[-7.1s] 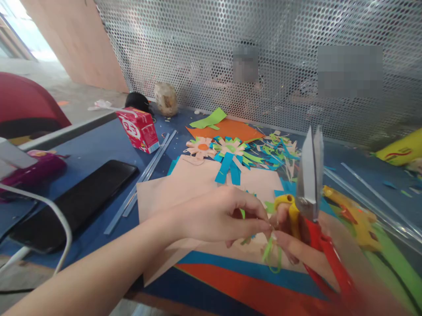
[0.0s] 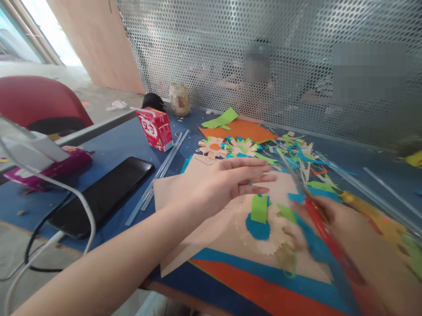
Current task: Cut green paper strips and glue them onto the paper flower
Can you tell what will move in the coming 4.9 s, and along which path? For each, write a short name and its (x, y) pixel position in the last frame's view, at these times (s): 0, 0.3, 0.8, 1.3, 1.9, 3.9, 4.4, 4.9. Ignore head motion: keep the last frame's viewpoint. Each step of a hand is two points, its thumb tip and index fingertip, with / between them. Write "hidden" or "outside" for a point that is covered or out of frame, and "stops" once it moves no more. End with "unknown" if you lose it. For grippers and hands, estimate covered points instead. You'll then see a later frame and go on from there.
red and yellow scissors: (311, 206) (309, 207) (326, 249) stops
left hand: (265, 173)/(270, 166) (256, 184)/(265, 164) (260, 201)/(270, 172) (262, 211)/(273, 184) (247, 160)/(248, 156) (221, 143)/(222, 139) unknown
right hand: (295, 204)/(302, 215) (301, 205)/(312, 205) (278, 185)/(269, 183) (265, 195)/(271, 202) (278, 177)/(274, 179) (337, 138)/(343, 130) (294, 156)/(295, 148) (257, 185)/(257, 178)

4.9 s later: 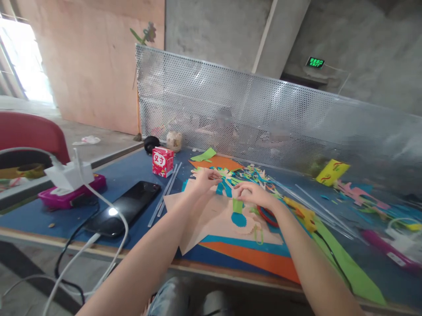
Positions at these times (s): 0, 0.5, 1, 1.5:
peach paper flower with blue center: (239, 219) (239, 219) (239, 209) (240, 205)

